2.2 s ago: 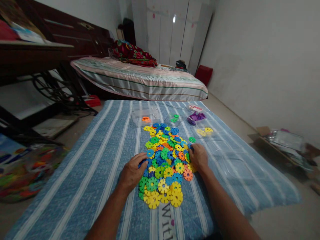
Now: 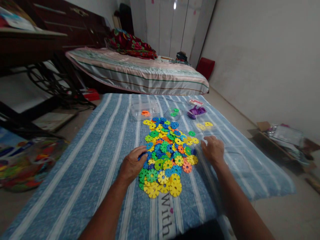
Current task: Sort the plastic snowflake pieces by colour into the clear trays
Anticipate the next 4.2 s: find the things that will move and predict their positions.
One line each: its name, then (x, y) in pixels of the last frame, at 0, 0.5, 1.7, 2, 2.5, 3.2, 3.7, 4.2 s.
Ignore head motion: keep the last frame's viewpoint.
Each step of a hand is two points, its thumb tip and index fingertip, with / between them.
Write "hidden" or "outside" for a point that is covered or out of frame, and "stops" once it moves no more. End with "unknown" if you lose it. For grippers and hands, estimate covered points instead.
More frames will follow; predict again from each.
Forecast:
right hand: (203, 141)/(203, 140) (186, 155)/(183, 157) (182, 158)/(178, 158) (182, 157)/(178, 159) (178, 151)/(175, 153) (180, 153)/(176, 151) (182, 153)/(180, 149) (183, 153)/(178, 149)

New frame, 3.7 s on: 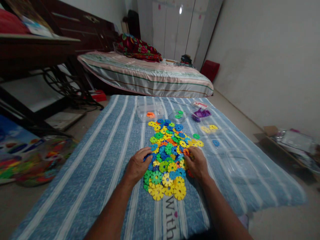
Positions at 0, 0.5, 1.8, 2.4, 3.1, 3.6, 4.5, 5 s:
light blue snowflake piece: hidden hidden hidden hidden (184, 157) (205, 140) (226, 143) (226, 143)
right hand: (186, 155)/(185, 151) (188, 155)/(182, 151) (182, 167)/(179, 157) (190, 160)/(189, 159) (185, 160)/(184, 161) (206, 139)/(202, 142) (202, 160)/(198, 161) (188, 169)/(185, 168)

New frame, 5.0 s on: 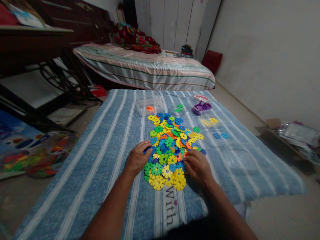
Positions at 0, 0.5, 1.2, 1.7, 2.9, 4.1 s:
right hand: (187, 161)/(184, 160) (171, 161)/(171, 159) (179, 159)/(180, 159) (185, 156)/(180, 155) (184, 157)/(180, 156) (175, 150)/(173, 144)

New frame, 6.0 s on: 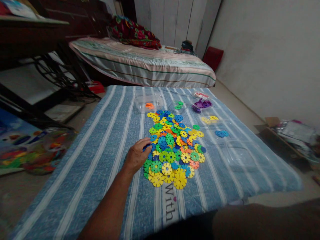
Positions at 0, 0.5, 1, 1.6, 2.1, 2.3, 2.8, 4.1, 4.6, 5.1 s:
light blue snowflake piece: hidden hidden hidden (184, 140) (184, 142) (183, 141) (218, 124) (212, 136) stops
light blue snowflake piece: hidden hidden hidden hidden hidden hidden hidden (181, 143) (195, 132) (202, 133)

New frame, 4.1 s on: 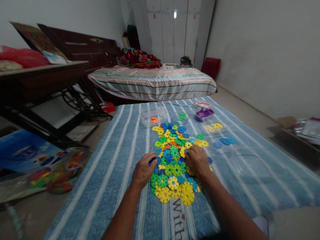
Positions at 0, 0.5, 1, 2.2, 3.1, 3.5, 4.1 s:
light blue snowflake piece: (187, 153) (200, 141) (207, 142) (223, 140) (223, 140) (223, 140) hidden
yellow snowflake piece: hidden hidden hidden hidden (189, 156) (191, 156) (201, 142)
right hand: (187, 153)/(187, 157) (201, 144)/(200, 148) (209, 142)/(207, 144) (202, 150)/(197, 151) (190, 157)/(189, 158) (192, 157)/(190, 160) (201, 140)/(198, 141)

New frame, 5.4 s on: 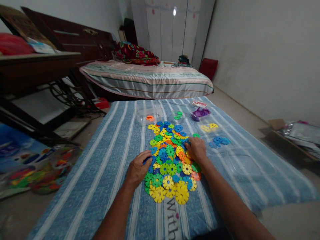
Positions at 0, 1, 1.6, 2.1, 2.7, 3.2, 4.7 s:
yellow snowflake piece: hidden hidden hidden hidden (185, 148) (196, 143) (193, 147)
right hand: (187, 143)/(189, 144) (201, 137)/(199, 139) (185, 145)/(186, 148) (186, 148)/(185, 149) (186, 149)/(184, 150) (193, 140)/(191, 144) (189, 144)/(188, 148)

